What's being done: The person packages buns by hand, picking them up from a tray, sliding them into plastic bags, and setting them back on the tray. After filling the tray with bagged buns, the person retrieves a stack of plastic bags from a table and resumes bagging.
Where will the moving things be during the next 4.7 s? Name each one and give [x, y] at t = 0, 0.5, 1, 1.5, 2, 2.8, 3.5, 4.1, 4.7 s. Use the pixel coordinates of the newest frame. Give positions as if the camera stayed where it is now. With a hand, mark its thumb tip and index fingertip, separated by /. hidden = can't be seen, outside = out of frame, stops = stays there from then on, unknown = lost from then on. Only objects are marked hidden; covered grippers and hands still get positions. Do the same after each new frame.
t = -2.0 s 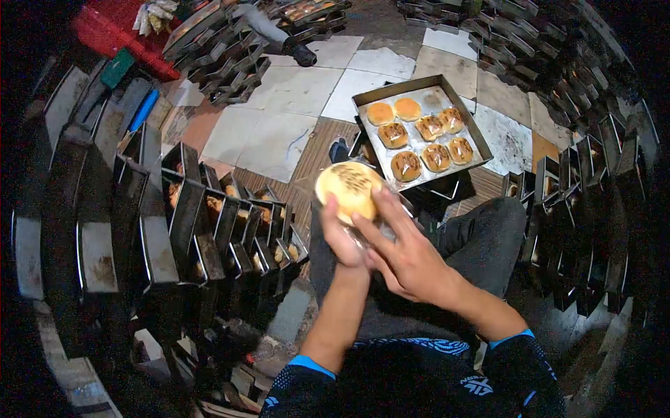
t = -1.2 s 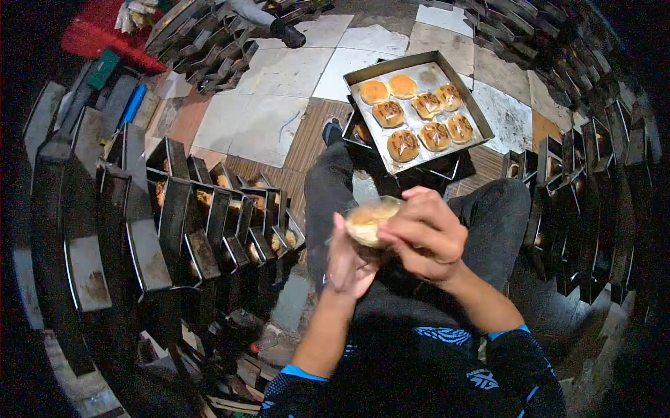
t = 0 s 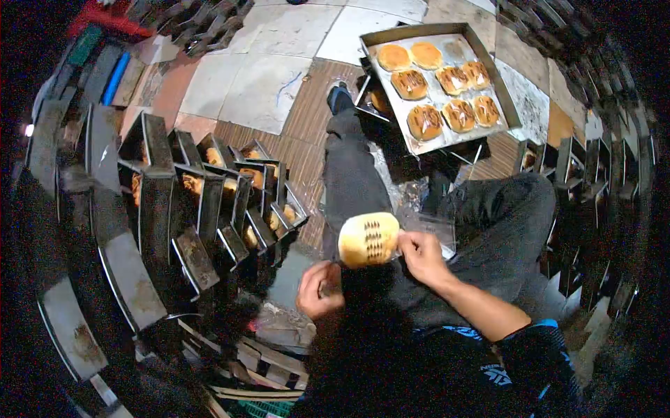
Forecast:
round bun in clear bag: [368, 239] [385, 153] [460, 45] stops
round golden bun: [426, 55] [426, 55] [426, 55] [426, 55] [426, 55] [458, 65] [416, 185] [336, 183] [388, 251]
clear plastic bag: hidden hidden [441, 228] [456, 190] [370, 166] [400, 143] [392, 174] [330, 181] [386, 244]
left hand: [337, 279]/[333, 274] [343, 170]/[341, 164] [434, 221]/[429, 212] [424, 192]/[424, 186] [323, 149]/[313, 145] [326, 124]/[328, 130] [426, 238]/[428, 172] [306, 205]/[353, 165] [344, 266]/[337, 260]
right hand: [400, 232]/[406, 249] [399, 133]/[398, 128] [456, 143]/[452, 141] [518, 175]/[514, 168] [426, 91]/[417, 95] [479, 58]/[463, 56] [443, 287]/[442, 253] [469, 387]/[462, 377] [465, 255]/[469, 246]

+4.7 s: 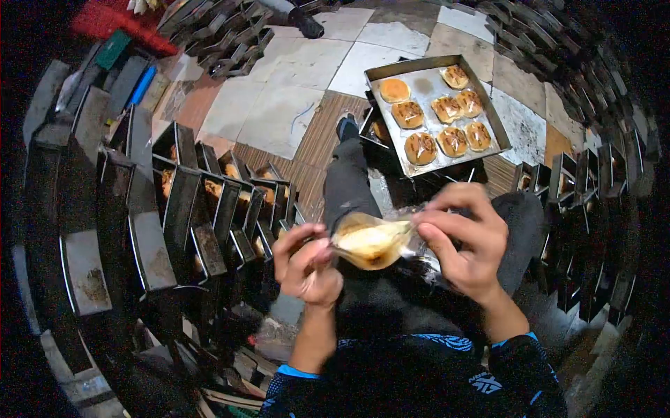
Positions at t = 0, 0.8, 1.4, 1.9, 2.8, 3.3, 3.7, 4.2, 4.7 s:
round golden bun: [371, 241] [364, 239] [397, 149] [429, 83] stops
round golden bun: [395, 91] [395, 91] [395, 91] [395, 91] [391, 90] [413, 85] [412, 193] [380, 211] [373, 199]
clear plastic bag: [373, 241] [368, 241] [399, 151] [429, 83] stops
clear plastic bag: hidden hidden hidden [424, 249] [379, 180] [373, 156] [383, 170] [392, 218] [379, 216]
left hand: [328, 237]/[324, 234] [331, 263]/[327, 258] [365, 191]/[362, 190] [419, 240]/[413, 241] [330, 169]/[330, 175] [324, 156]/[328, 159] [341, 182]/[360, 163] [353, 257]/[354, 187] [331, 194]/[366, 168]
right hand: [421, 225]/[422, 215] [391, 233]/[395, 246] [399, 123]/[400, 129] [428, 234]/[428, 230] [390, 85]/[399, 85] [415, 84]/[417, 85] [423, 227]/[420, 191] [411, 284]/[392, 261] [392, 317]/[395, 305]

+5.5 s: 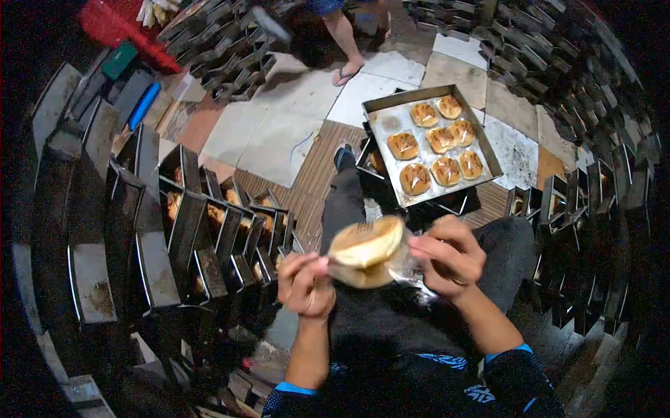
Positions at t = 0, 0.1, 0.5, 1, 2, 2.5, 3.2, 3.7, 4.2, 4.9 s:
round golden bun: [366, 251] [340, 229] [335, 205] [337, 252] [389, 107] hidden hidden hidden hidden hidden
clear plastic bag: [370, 252] [345, 231] [341, 209] [340, 258] [393, 110] hidden hidden hidden hidden hidden
square metal baking tray: [432, 144] [432, 144] [432, 144] [432, 144] [438, 143] [503, 9] hidden hidden hidden hidden
left hand: [328, 260]/[321, 254] [319, 248]/[317, 240] [318, 216]/[315, 216] [312, 266]/[313, 270] [337, 218]/[334, 223] [420, 251]/[408, 227] [410, 271]/[407, 255] unknown
right hand: [406, 242]/[408, 235] [389, 229]/[392, 224] [366, 186]/[369, 191] [380, 249]/[381, 241] [426, 187]/[424, 186] unknown

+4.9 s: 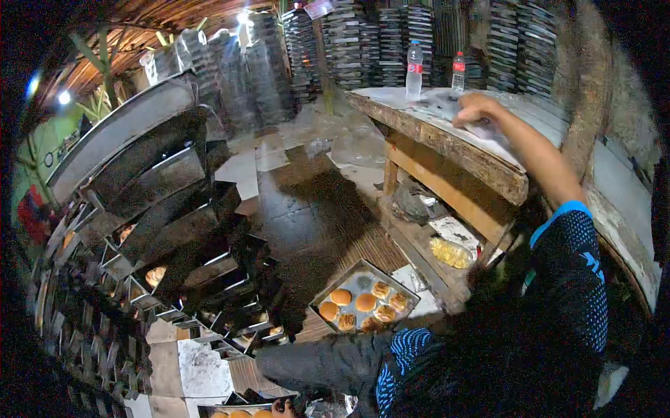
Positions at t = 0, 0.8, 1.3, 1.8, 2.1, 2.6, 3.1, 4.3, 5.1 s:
stack of printed plastic bags: [476, 123] [468, 95] [446, 47] [239, 395] outside [330, 409] [320, 406] [327, 412] [328, 414]
left hand: [288, 399]/[287, 395] [284, 401]/[278, 400] [280, 402]/[273, 404] outside outside outside outside outside outside
right hand: [460, 125]/[468, 115] [481, 90]/[475, 82] [473, 48]/[471, 43] [259, 391]/[255, 382] outside/[284, 412] [311, 391]/[291, 386] [300, 384]/[295, 379] [291, 363]/[277, 358] [306, 377]/[292, 382]

